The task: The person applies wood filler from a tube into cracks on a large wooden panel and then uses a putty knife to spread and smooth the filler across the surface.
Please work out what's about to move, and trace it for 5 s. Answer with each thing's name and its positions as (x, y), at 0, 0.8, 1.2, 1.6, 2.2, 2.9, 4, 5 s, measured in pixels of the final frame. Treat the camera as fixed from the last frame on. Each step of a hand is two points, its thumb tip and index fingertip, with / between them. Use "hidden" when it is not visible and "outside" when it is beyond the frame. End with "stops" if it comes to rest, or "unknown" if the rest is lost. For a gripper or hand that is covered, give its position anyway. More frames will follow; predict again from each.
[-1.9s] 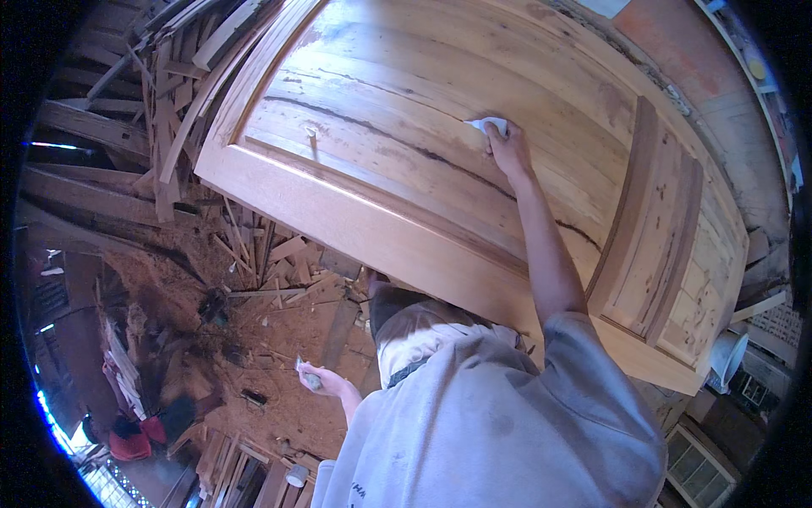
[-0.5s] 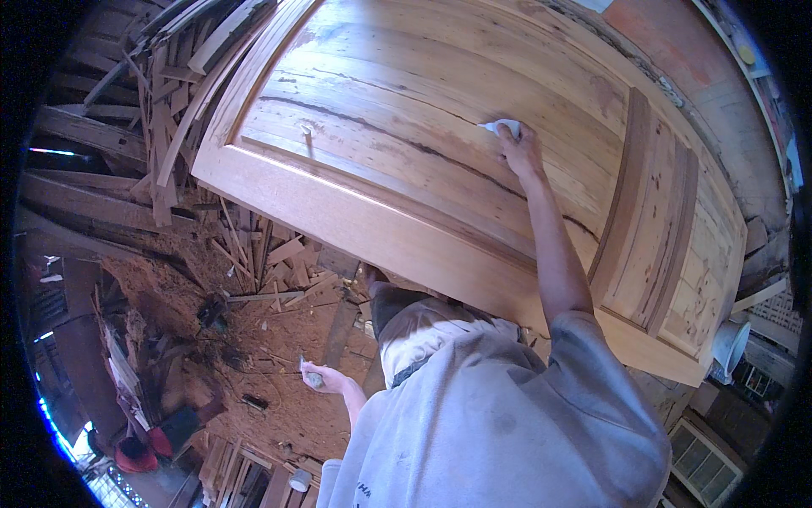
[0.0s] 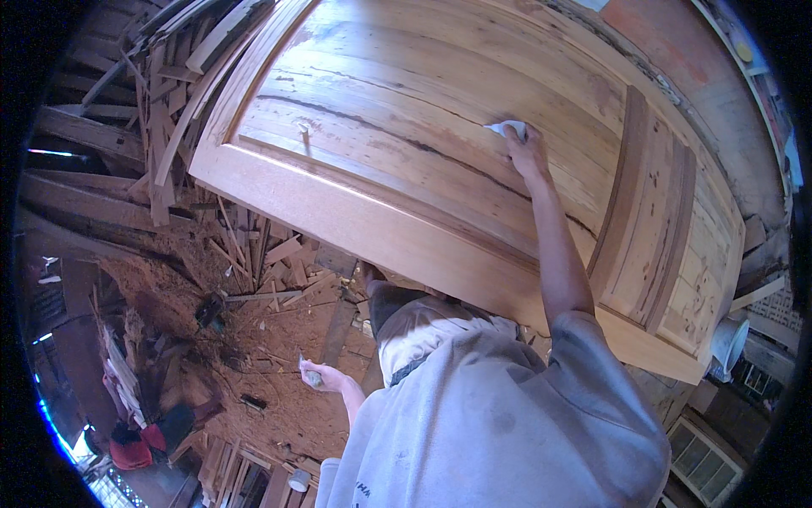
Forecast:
small white squeeze bottle: (510, 130) (524, 136) (530, 139) (534, 141) (544, 146) (552, 152) (557, 155) (570, 163)
right hand: (504, 127)/(510, 130) (518, 133)/(525, 137) (527, 136)/(530, 138) (530, 140)/(532, 143) (540, 144)/(542, 149) (547, 150)/(546, 153) (552, 153)/(553, 157) (566, 160)/(565, 163)

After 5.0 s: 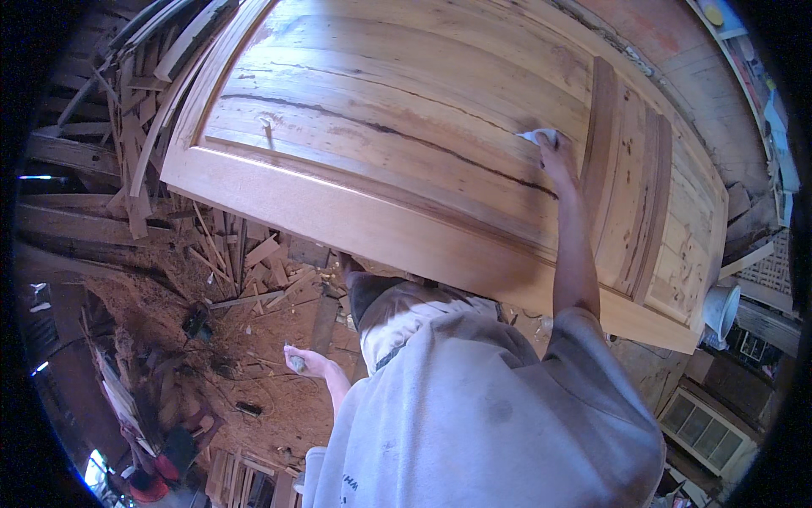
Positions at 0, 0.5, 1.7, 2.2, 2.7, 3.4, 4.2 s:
small white squeeze bottle: (542, 136) (550, 142) (552, 141) (558, 144) (565, 150) (576, 157) (586, 164)
right hand: (537, 133)/(537, 136) (546, 137)/(546, 141) (547, 138)/(550, 140) (554, 141)/(555, 146) (561, 145)/(560, 150) (572, 153)/(570, 157) (581, 160)/(578, 163)

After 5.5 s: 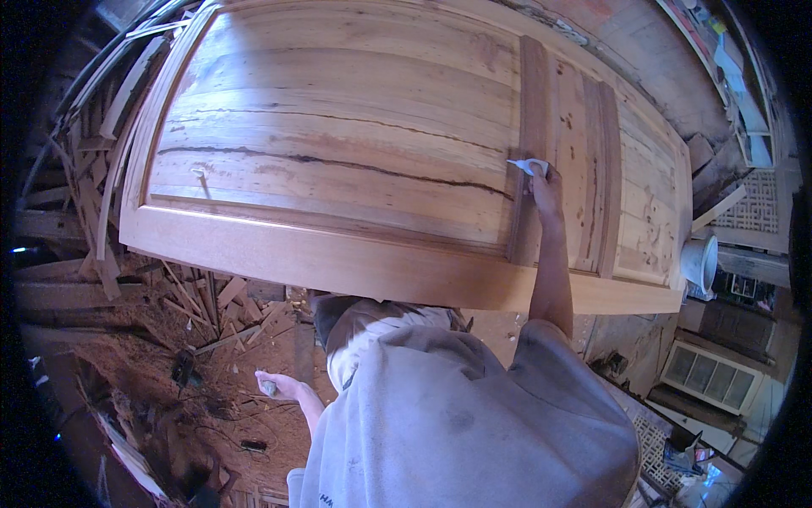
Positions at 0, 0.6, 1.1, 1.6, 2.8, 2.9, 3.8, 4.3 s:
small white squeeze bottle: (533, 166) (531, 166) (527, 163) (522, 160) (502, 152) (498, 153) (529, 190) (524, 190)
putty knife: (266, 385) (266, 386) (266, 387) (265, 386) (229, 328) (239, 304) (298, 253) (295, 254)
left hand: (256, 372)/(260, 373) (257, 374)/(261, 376) (256, 373)/(260, 375) (255, 375)/(260, 375) (239, 330)/(232, 321) (255, 306)/(242, 296) (321, 262)/(302, 248) (315, 264)/(297, 250)
right hand: (532, 163)/(528, 164) (529, 162)/(526, 162) (525, 158)/(521, 158) (520, 156)/(516, 157) (498, 149)/(497, 153) (494, 149)/(492, 152) (529, 189)/(523, 189) (523, 189)/(521, 194)

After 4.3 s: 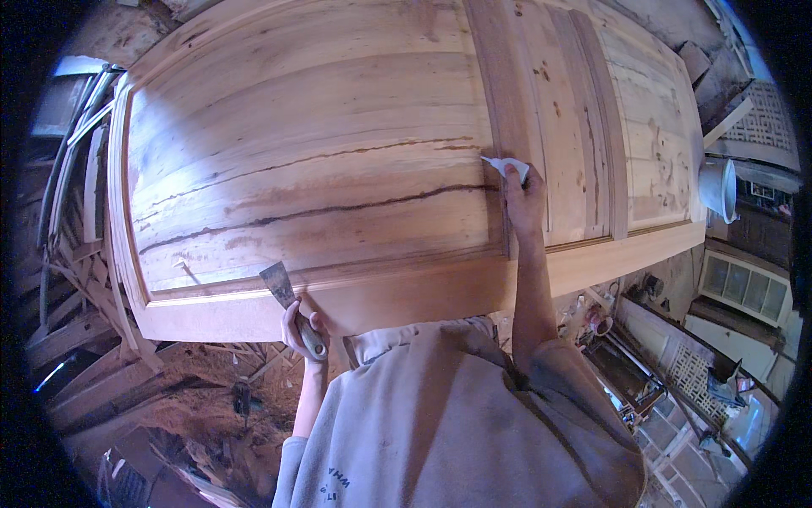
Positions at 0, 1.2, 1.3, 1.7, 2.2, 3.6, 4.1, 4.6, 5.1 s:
small white squeeze bottle: (510, 168) (496, 165) (492, 164) (486, 163) (500, 167) (464, 162) (454, 160) (437, 160) (427, 160)
right hand: (508, 167)/(508, 171) (491, 164)/(491, 164) (488, 163)/(488, 162) (482, 162)/(484, 161) (497, 166)/(495, 165) (461, 160)/(461, 159) (449, 159)/(450, 156) (433, 159)/(436, 156) (420, 160)/(429, 159)

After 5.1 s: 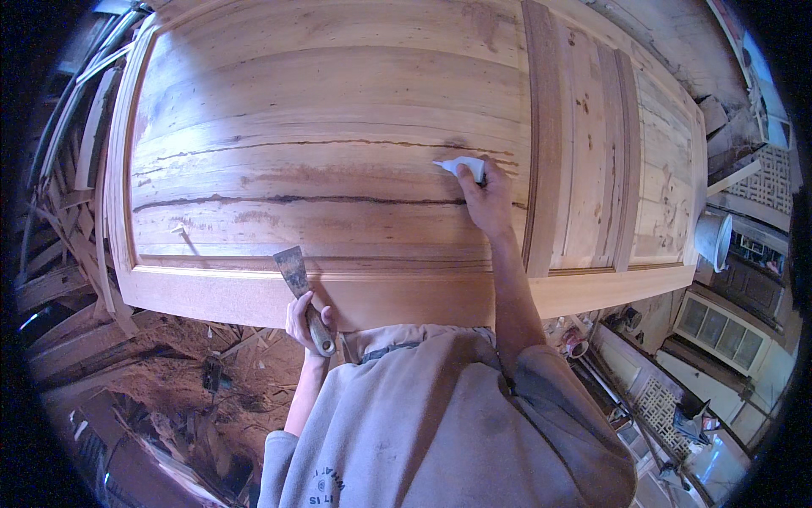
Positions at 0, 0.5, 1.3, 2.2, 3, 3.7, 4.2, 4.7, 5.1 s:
small white squeeze bottle: (466, 166) (455, 166) (549, 164) (540, 160) (530, 154) (521, 150) (513, 147) (500, 144) (490, 142)
right hand: (460, 165)/(467, 166) (448, 164)/(453, 162) (546, 163)/(540, 164) (538, 158)/(535, 160) (529, 151)/(527, 153) (518, 148)/(514, 148) (510, 144)/(509, 147) (496, 141)/(497, 142) (484, 140)/(487, 141)

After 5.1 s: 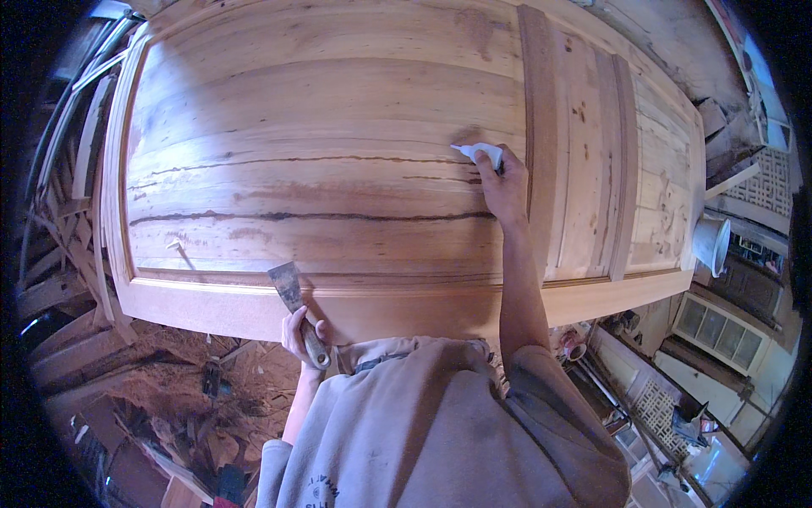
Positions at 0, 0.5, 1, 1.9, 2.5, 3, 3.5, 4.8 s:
small white squeeze bottle: (483, 154) (472, 150) (512, 149) (474, 149) (499, 154) (489, 152) (467, 148) (449, 141)
right hand: (477, 152)/(481, 153) (466, 148)/(470, 149) (509, 149)/(507, 150) (468, 151)/(471, 153) (495, 152)/(497, 153) (484, 150)/(485, 150) (462, 147)/(462, 148) (441, 141)/(445, 142)

